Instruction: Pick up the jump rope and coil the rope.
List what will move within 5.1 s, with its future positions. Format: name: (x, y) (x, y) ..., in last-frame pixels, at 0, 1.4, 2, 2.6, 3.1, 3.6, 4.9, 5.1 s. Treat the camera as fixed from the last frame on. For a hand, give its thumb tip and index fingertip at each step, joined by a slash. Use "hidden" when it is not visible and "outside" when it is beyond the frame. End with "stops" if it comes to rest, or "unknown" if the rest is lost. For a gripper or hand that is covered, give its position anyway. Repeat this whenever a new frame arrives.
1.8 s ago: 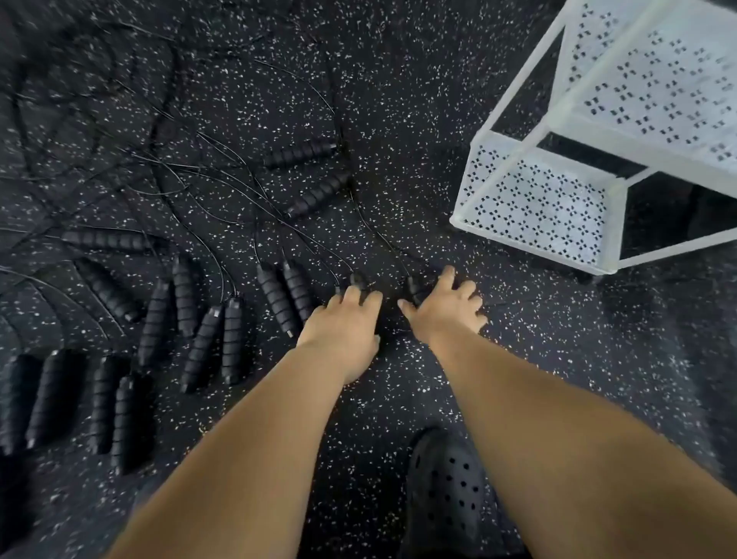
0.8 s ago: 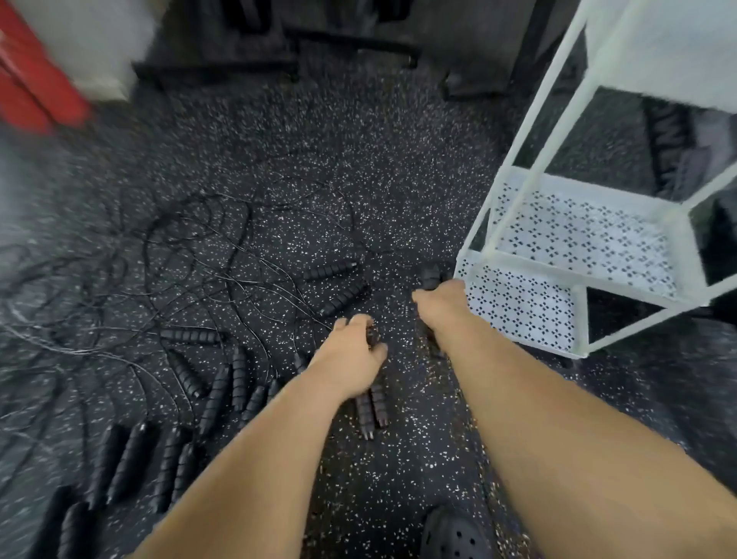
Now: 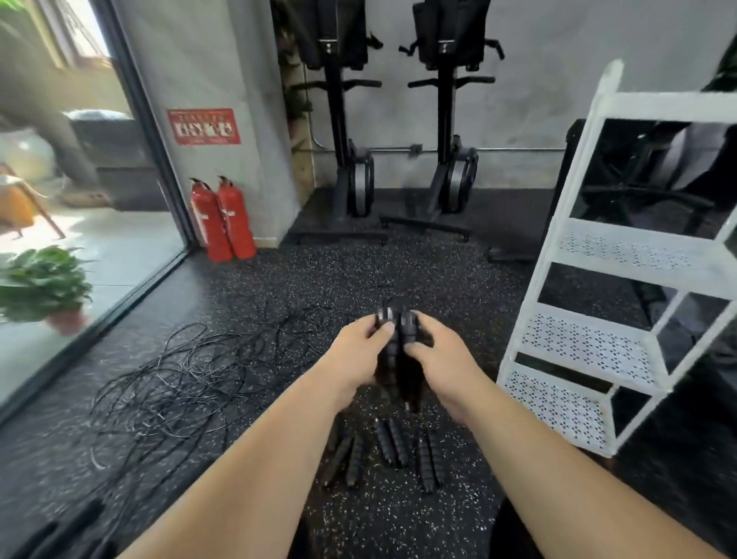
black jump rope with foam handles: (398, 352) (407, 339) (353, 323) (374, 342) (344, 323) (319, 306) (338, 313) (328, 309)
left hand: (389, 324)/(401, 324) (409, 357)/(403, 318) (367, 337)/(356, 332) (394, 331)/(399, 324) (365, 311)/(370, 297) (337, 294)/(346, 285) (358, 299)/(366, 289) (347, 294)/(353, 284)
right hand: (408, 352)/(392, 323) (434, 330)/(404, 308) (447, 320)/(450, 334) (389, 340)/(386, 347) (398, 314)/(398, 328) (409, 323)/(416, 339) (406, 318)/(405, 329) (412, 312)/(410, 324)

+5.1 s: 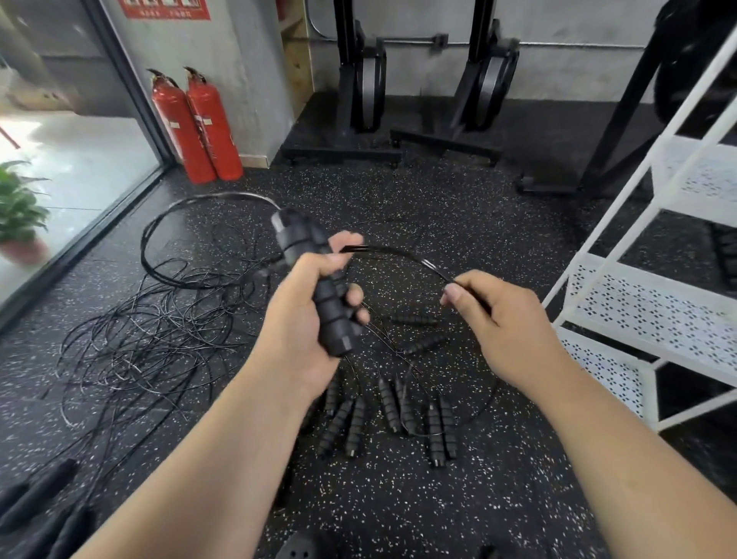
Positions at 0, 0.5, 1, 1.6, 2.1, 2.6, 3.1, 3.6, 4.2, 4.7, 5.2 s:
black jump rope with foam handles: (320, 284) (324, 284) (361, 305) (345, 299) (377, 332) (360, 309) (370, 326) (359, 324) (430, 299) (420, 350) (369, 315)
left hand: (350, 267)/(361, 242) (357, 270)/(369, 251) (396, 295)/(403, 276) (379, 290)/(385, 277) (384, 347)/(384, 301) (401, 308)/(390, 298) (400, 300)/(395, 310) (367, 298)/(389, 301) (440, 323)/(386, 284) (410, 368)/(395, 331) (363, 326)/(345, 308)
right hand: (452, 290)/(448, 308) (444, 300)/(444, 320) (436, 310)/(437, 328) (448, 316)/(453, 330) (445, 318)/(436, 258) (462, 278)/(447, 289) (394, 329)/(384, 320) (375, 339)/(378, 307) (455, 280)/(452, 309) (425, 311)/(433, 359) (430, 316)/(430, 353)

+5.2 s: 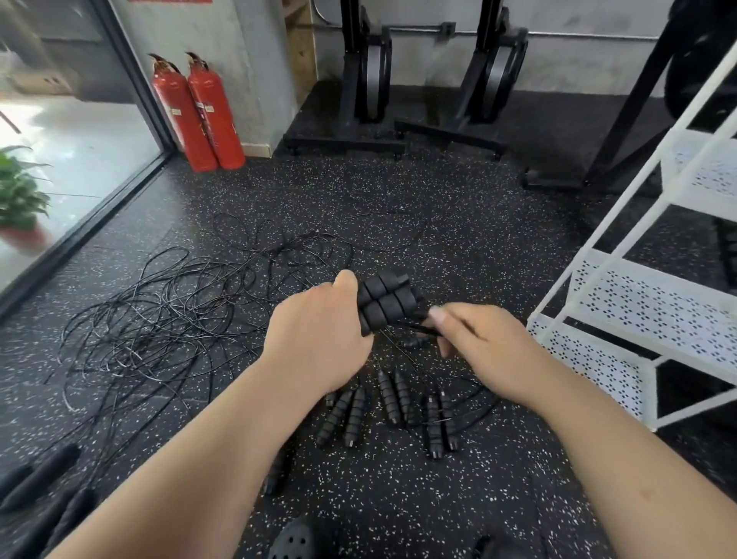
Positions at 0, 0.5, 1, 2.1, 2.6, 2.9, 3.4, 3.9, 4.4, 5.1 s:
black jump rope with foam handles: (371, 307) (363, 337) (441, 363) (407, 360) (459, 379) (444, 341) (362, 307) (422, 382) (464, 355) (356, 302)
left hand: (364, 317)/(347, 299) (352, 351)/(344, 326) (427, 377)/(419, 347) (390, 367)/(383, 343) (442, 401)/(437, 357) (427, 386)/(430, 344) (368, 333)/(345, 313) (405, 396)/(406, 362) (467, 409)/(447, 337) (371, 332)/(334, 302)
right hand: (433, 309)/(432, 346) (412, 317)/(415, 317) (450, 315)/(455, 329) (408, 336)/(415, 338) (456, 327)/(468, 340) (455, 327)/(452, 332) (397, 360)/(404, 369) (420, 355)/(432, 348) (448, 315)/(455, 331) (410, 340)/(408, 338)

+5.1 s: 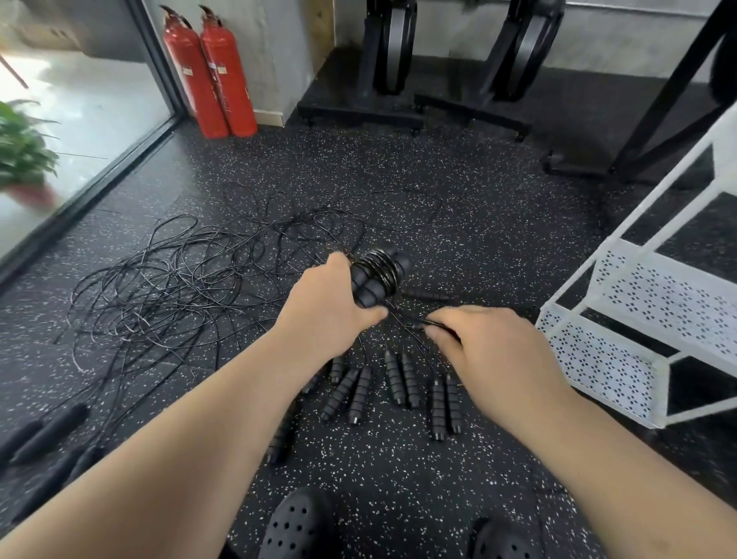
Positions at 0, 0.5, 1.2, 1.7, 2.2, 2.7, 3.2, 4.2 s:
black jump rope with foam handles: (373, 279) (443, 360) (436, 380) (482, 349) (397, 263) (418, 350) (462, 385) (412, 283)
left hand: (388, 311)/(349, 278) (419, 386)/(418, 346) (418, 409)/(408, 374) (463, 387)/(458, 321) (406, 297)/(373, 256) (402, 386)/(408, 329) (433, 418)/(445, 352) (429, 311)/(392, 270)
right hand: (430, 321)/(426, 320) (445, 328)/(447, 319) (433, 334)/(436, 330) (472, 302)/(476, 316) (428, 318)/(421, 328) (431, 337)/(444, 328) (457, 329)/(467, 320) (419, 329)/(419, 342)

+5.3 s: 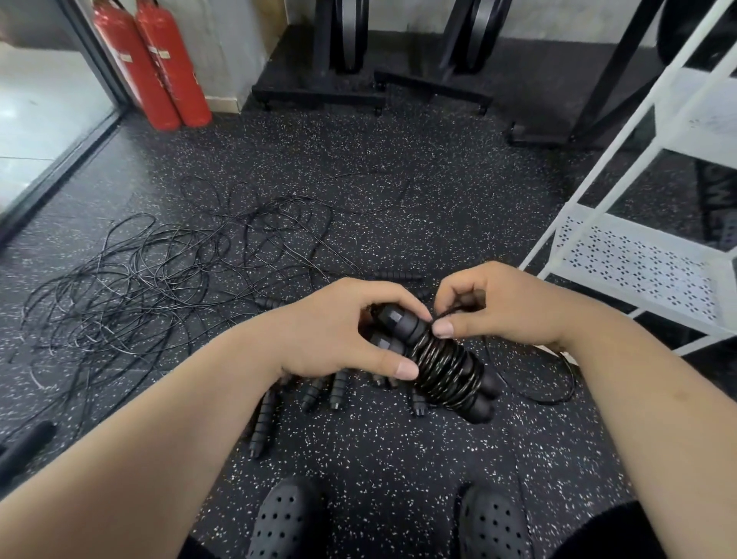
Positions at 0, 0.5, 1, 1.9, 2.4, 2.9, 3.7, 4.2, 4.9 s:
black jump rope with foam handles: (440, 363) (421, 245) (356, 275) (414, 326) (400, 293) (384, 292) (355, 275) (348, 281) (379, 298)
left hand: (410, 367)/(426, 318) (386, 256)/(382, 233) (376, 296)/(366, 252) (395, 285)/(407, 265) (378, 241)/(392, 226) (353, 225)/(393, 241) (350, 213)/(348, 258) (364, 253)/(352, 246) (383, 233)/(396, 243)
right hand: (431, 331)/(440, 323) (398, 286)/(397, 317) (392, 335)/(390, 354) (413, 280)/(409, 281) (409, 241)/(410, 236) (388, 238)/(397, 232) (374, 259)/(356, 240) (347, 325)/(377, 335) (395, 260)/(400, 255)

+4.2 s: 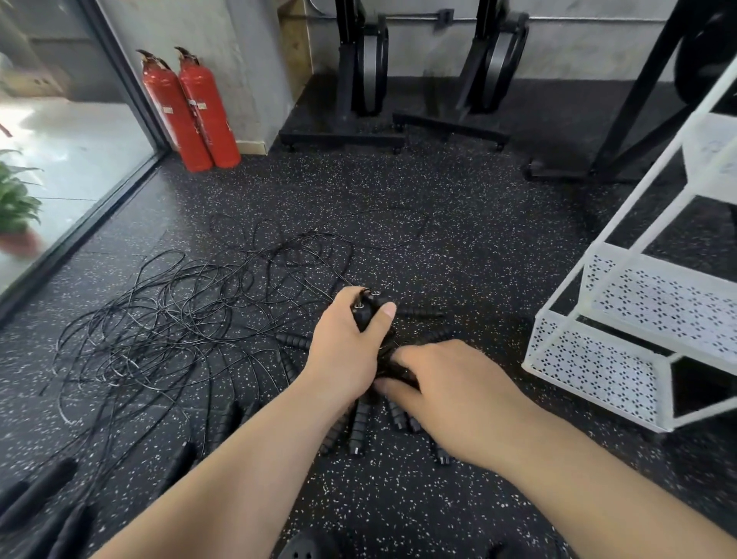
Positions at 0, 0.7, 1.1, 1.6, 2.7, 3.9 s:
black jump rope with foam handles: (374, 332) (408, 353) (404, 340) (395, 341) (389, 336) (417, 324)
left hand: (389, 302)/(377, 294) (411, 287)/(423, 294) (383, 266)/(409, 287) (362, 266)/(425, 294) (343, 256)/(393, 286) (424, 290)/(422, 279)
right hand: (374, 381)/(405, 391) (424, 316)/(429, 310) (412, 297)/(419, 282) (371, 316)/(398, 288) (402, 313)/(396, 293) (430, 296)/(432, 281)

